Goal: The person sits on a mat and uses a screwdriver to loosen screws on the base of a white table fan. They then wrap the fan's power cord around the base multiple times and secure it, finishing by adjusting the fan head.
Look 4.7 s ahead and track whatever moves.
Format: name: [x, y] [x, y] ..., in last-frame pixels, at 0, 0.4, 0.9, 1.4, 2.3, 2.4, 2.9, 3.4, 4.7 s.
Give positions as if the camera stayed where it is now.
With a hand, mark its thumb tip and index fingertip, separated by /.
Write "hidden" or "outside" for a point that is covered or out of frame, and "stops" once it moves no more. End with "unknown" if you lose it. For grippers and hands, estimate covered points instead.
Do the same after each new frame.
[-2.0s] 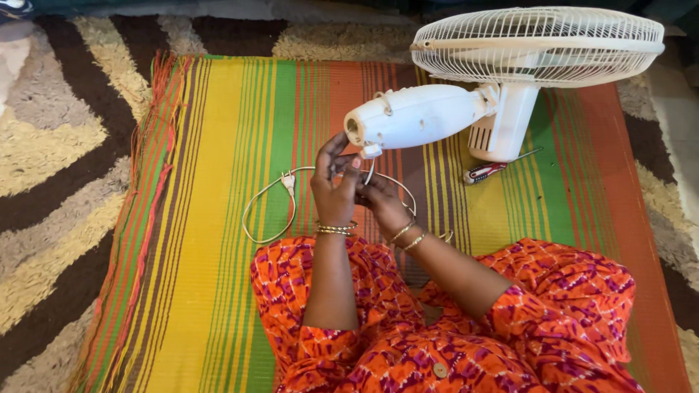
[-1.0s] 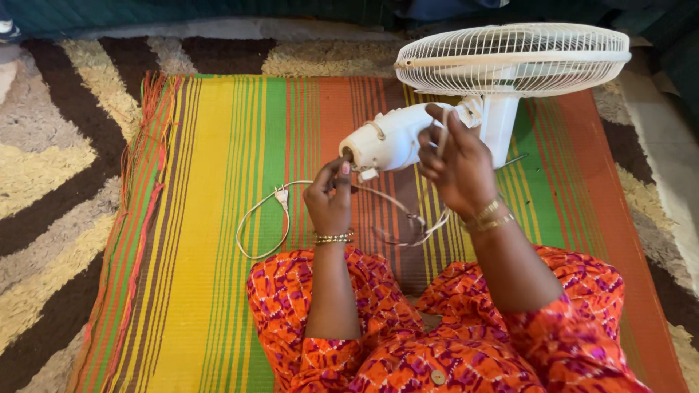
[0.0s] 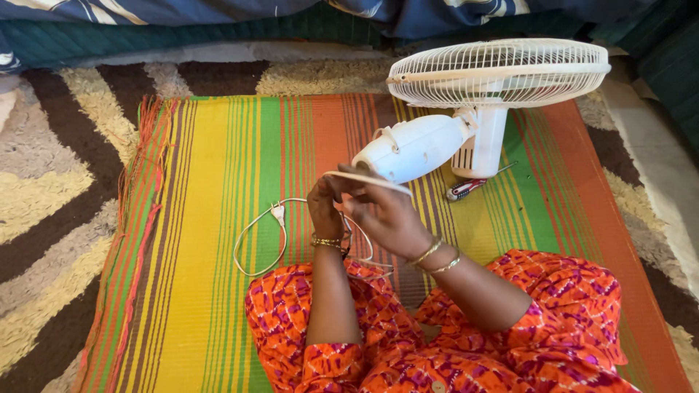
white table fan: [467, 116] [455, 124] [451, 124] [455, 122] [455, 130] [461, 128] [466, 127] [454, 135] [474, 131]
white power cord with plug: [360, 227] [355, 224] [353, 225] [331, 209] [316, 199] [324, 204] [326, 211] [316, 211] [389, 224]
left hand: [321, 182]/[341, 192] [320, 178]/[340, 180] [313, 172]/[331, 170] [310, 171]/[326, 168] [341, 176]/[347, 180] [359, 184]/[360, 181] [372, 223]/[372, 222] [384, 221]/[384, 214] [397, 190]/[402, 183]
right hand: [344, 206]/[338, 174] [369, 189]/[366, 162] [344, 187]/[325, 151] [337, 200]/[337, 182] [378, 228]/[384, 226] [389, 208]/[394, 207] [381, 202]/[379, 200] [384, 232]/[393, 206] [438, 213]/[463, 199]

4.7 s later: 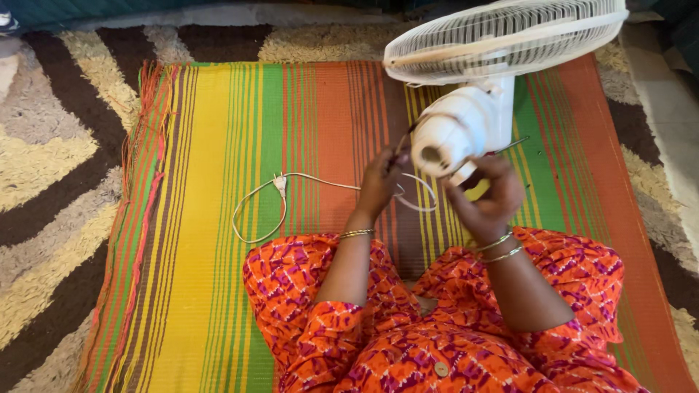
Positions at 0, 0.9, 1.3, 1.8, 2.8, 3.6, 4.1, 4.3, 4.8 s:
white table fan: [487, 92] [485, 93] [483, 92] [479, 92] [470, 101] stops
white power cord with plug: [393, 192] [409, 198] [407, 185] [413, 196] [425, 203] [418, 193] [393, 140] [386, 134] [367, 169]
left hand: [403, 158]/[408, 151] [410, 213]/[398, 218] [432, 190]/[428, 182] [452, 224]/[418, 218] [425, 185]/[409, 190] [392, 184]/[396, 177] [351, 143]/[358, 141] [324, 146]/[331, 142] [318, 150]/[324, 149]
right hand: [444, 180]/[470, 165] [416, 168]/[429, 150] [408, 178]/[425, 155] [403, 185]/[409, 159] [411, 187]/[414, 182] [414, 191]/[414, 184] [402, 219]/[402, 212] [426, 217]/[417, 206] [434, 250]/[413, 202]

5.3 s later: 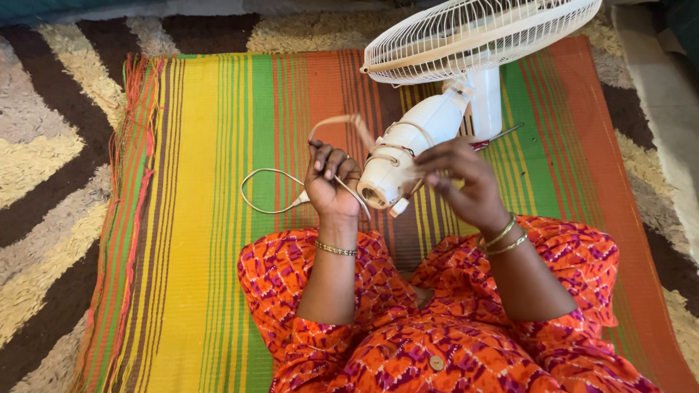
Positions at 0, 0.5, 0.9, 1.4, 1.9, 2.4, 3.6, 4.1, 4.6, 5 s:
white table fan: [457, 90] [459, 89] [460, 91] [458, 94] [456, 93] [472, 83] [479, 84] [464, 92] stops
white power cord with plug: [374, 144] [391, 132] [396, 125] [401, 130] [413, 131] [439, 102] [430, 117] [413, 133] [413, 147] [413, 150]
left hand: [309, 146]/[312, 144] [307, 146]/[313, 145] [311, 147]/[317, 146] [322, 152]/[331, 150] [374, 145]/[390, 140] [389, 159]/[398, 142] [455, 231]/[465, 224] [415, 193]/[418, 184] [413, 180]/[412, 182] [418, 184]/[415, 180]
right hand: [422, 178]/[420, 174] [440, 165]/[439, 156] [454, 154]/[459, 148] [468, 135]/[480, 129] [486, 123]/[484, 122] [406, 187]/[427, 141] [420, 170]/[449, 116] [426, 192]/[431, 150] [396, 207]/[408, 204] [401, 198]/[406, 184]

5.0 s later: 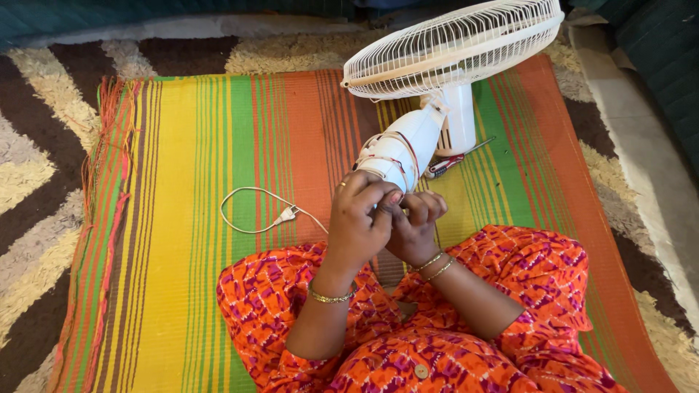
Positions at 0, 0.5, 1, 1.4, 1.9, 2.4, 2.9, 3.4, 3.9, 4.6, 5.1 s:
white table fan: [435, 105] [432, 107] [427, 111] [427, 115] [434, 109] [438, 103] [438, 101] [440, 105] [434, 107] [447, 97] [440, 106]
white power cord with plug: [391, 162] [385, 164] [378, 182] [374, 184] [380, 162] [384, 129] [386, 134] [385, 194] [410, 170] [408, 144] [400, 120]
left hand: [397, 194]/[395, 191] [373, 186]/[378, 180] [368, 189]/[371, 180] [368, 183]/[362, 171] [359, 163]/[358, 152] [387, 180]/[388, 168] [379, 176]/[382, 168] [366, 171]/[372, 164] [359, 171]/[354, 156] [407, 201]/[368, 153] [378, 183]/[367, 159]
right hand: [383, 209]/[387, 195] [372, 223]/[381, 217] [369, 244]/[373, 234] [371, 249]/[376, 239] [380, 234]/[390, 222] [375, 203]/[381, 180] [383, 204]/[382, 193] [373, 233]/[375, 239] [463, 164]/[484, 132] [381, 57]/[388, 30] [312, 169]/[314, 148]

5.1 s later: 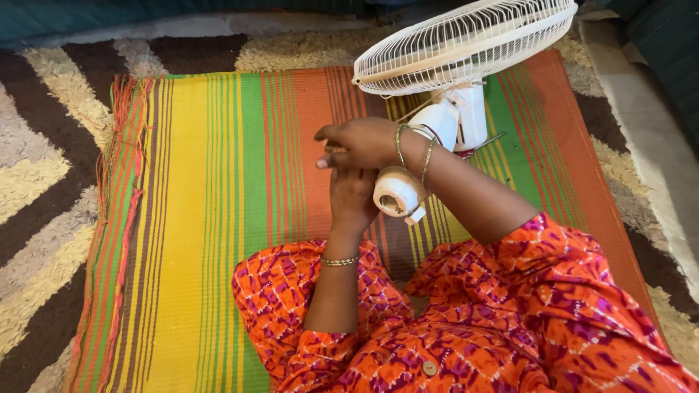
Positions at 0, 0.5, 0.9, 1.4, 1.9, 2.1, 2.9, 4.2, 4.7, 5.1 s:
white power cord with plug: [410, 115] [421, 104] [420, 132] [418, 140] [420, 144] [418, 144] [398, 136] [415, 141] [423, 165] [415, 179]
left hand: [387, 179]/[376, 155] [378, 170]/[375, 149] [385, 171]/[380, 145] [386, 173]/[381, 147] [391, 174]/[385, 146] [391, 174]/[386, 147] [374, 168]/[358, 145] [396, 180]/[391, 165] [405, 177]/[370, 141] [399, 185]/[374, 150]
right hand: [321, 165]/[323, 144] [345, 104]/[335, 100] [467, 91]/[467, 83] [471, 98]/[474, 88] [486, 92]/[483, 82] [438, 108]/[427, 103] [407, 204]/[439, 153] [462, 140]/[522, 104] [364, 153]/[367, 141] [365, 169]/[364, 157]

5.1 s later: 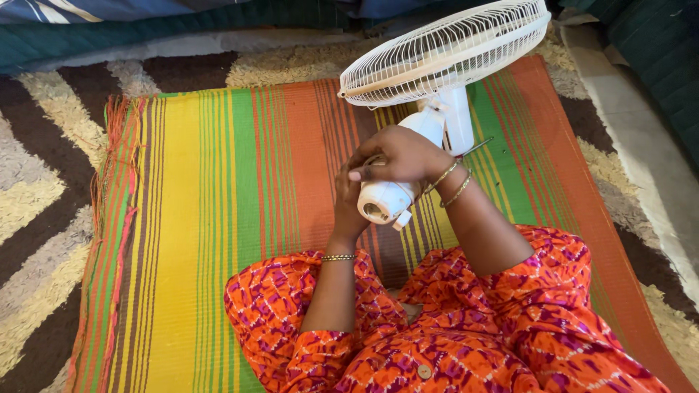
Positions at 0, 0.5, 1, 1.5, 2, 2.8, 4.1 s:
white power cord with plug: [404, 186] [389, 149] [395, 144] [400, 145] [401, 148] [409, 151] [407, 161]
left hand: [392, 192]/[365, 159] [387, 192]/[360, 162] [392, 192]/[363, 158] [400, 188]/[369, 162] [401, 188]/[359, 171] [409, 210]/[367, 154] [409, 203]/[366, 159]
right hand: [355, 177]/[354, 165] [409, 148]/[405, 127] [384, 210]/[383, 206] [398, 227]/[406, 228] [428, 208]/[428, 200] [457, 176]/[458, 169] [440, 191]/[454, 208]

